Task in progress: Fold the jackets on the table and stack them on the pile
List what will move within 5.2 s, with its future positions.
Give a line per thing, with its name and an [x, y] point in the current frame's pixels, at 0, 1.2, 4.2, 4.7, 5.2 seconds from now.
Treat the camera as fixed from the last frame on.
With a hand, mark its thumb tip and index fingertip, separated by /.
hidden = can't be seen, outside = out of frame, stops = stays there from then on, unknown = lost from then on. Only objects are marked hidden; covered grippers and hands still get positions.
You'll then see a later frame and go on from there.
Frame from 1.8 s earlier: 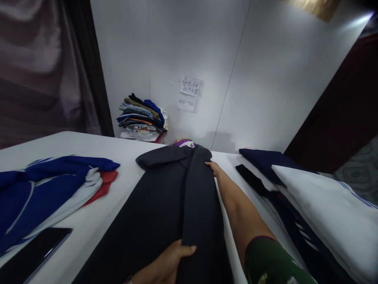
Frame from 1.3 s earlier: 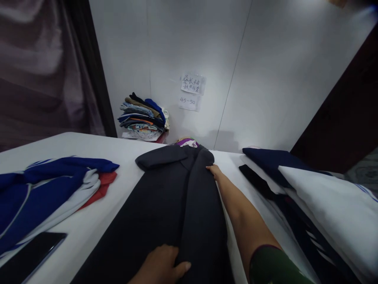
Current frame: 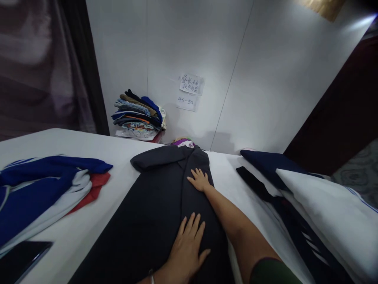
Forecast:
dark gray jacket: [172, 207] [171, 230] [168, 207] [160, 227] [160, 237]
left hand: [207, 251]/[206, 223] [202, 255]/[204, 229] [142, 148]/[148, 148] [161, 174]/[167, 166] [123, 222]/[121, 206]
right hand: [188, 176]/[192, 170] outside/[202, 256] outside/[185, 259] [170, 158]/[168, 158] [189, 117]/[187, 115]

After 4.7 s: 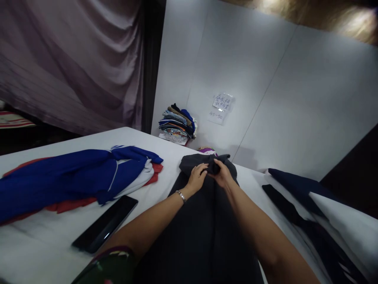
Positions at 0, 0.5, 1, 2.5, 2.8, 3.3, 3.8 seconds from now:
dark gray jacket: [204, 209] [204, 217] [212, 217] [227, 207] [225, 204] stops
left hand: [205, 171]/[210, 165] [175, 200]/[172, 189] [188, 205]/[182, 205] [223, 158]/[222, 162] [221, 158]/[222, 163] [219, 154]/[218, 155] [215, 159]/[213, 159]
right hand: [214, 160]/[212, 160] [232, 131]/[231, 130] [247, 129]/[248, 127] [233, 265]/[227, 239] [223, 271]/[216, 252] [218, 216]/[214, 200] [208, 226]/[207, 206]

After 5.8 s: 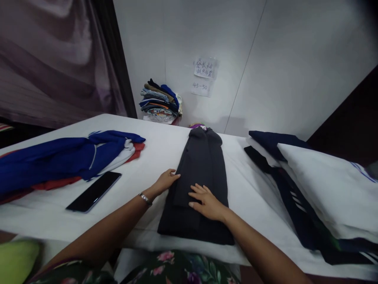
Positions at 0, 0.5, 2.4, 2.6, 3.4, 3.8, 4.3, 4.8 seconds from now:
dark gray jacket: [201, 175] [202, 181] [171, 177] [175, 176] [189, 180] [187, 188] stops
left hand: [181, 175]/[178, 171] [187, 173]/[182, 179] [133, 193]/[143, 181] unknown
right hand: [190, 205]/[187, 193] [193, 217]/[189, 204] [218, 142]/[219, 146] [214, 145]/[215, 147] [262, 180]/[261, 176] [231, 175]/[231, 169] [234, 178]/[235, 174] [229, 173]/[231, 168]

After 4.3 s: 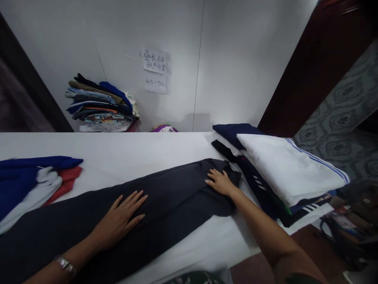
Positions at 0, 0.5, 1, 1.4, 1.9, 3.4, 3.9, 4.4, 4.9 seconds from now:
dark gray jacket: [136, 215] [136, 215] [136, 215] [136, 215] [129, 240] [131, 223] [159, 214] [155, 216] [155, 216]
left hand: [142, 217]/[148, 197] [144, 214]/[149, 196] [143, 220]/[145, 201] [59, 268]/[61, 252] [2, 278]/outside [74, 243]/[77, 231] [31, 243]/outside [23, 236]/[26, 247] [40, 236]/[34, 237]
right hand: [205, 179]/[205, 174] [200, 175]/[201, 168] [203, 186]/[202, 180] [205, 185]/[203, 181] [167, 203]/[166, 187] [160, 211]/[160, 193] [163, 211]/[162, 195] stops

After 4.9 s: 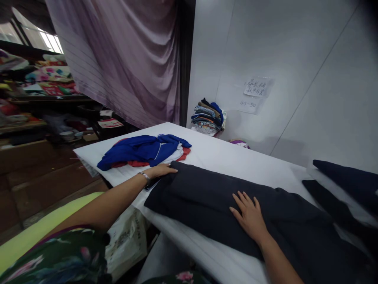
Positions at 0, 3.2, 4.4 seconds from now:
dark gray jacket: [230, 205] [278, 230] [272, 217]
left hand: [180, 171]/[175, 170] [366, 223]/[354, 212] [293, 227]/[287, 207]
right hand: [231, 208]/[232, 195] outside/[332, 207] [342, 232]/[353, 211]

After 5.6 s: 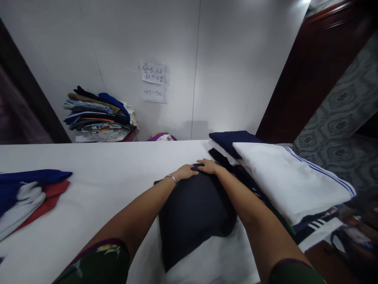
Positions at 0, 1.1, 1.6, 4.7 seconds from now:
dark gray jacket: [195, 207] [193, 210] [197, 205] [172, 164]
left hand: [198, 173]/[196, 170] [191, 178]/[190, 173] [192, 181]/[192, 177] [135, 168]/[135, 148]
right hand: [198, 168]/[196, 161] [197, 166]/[201, 166] [215, 181]/[214, 176] [234, 137]/[232, 130]

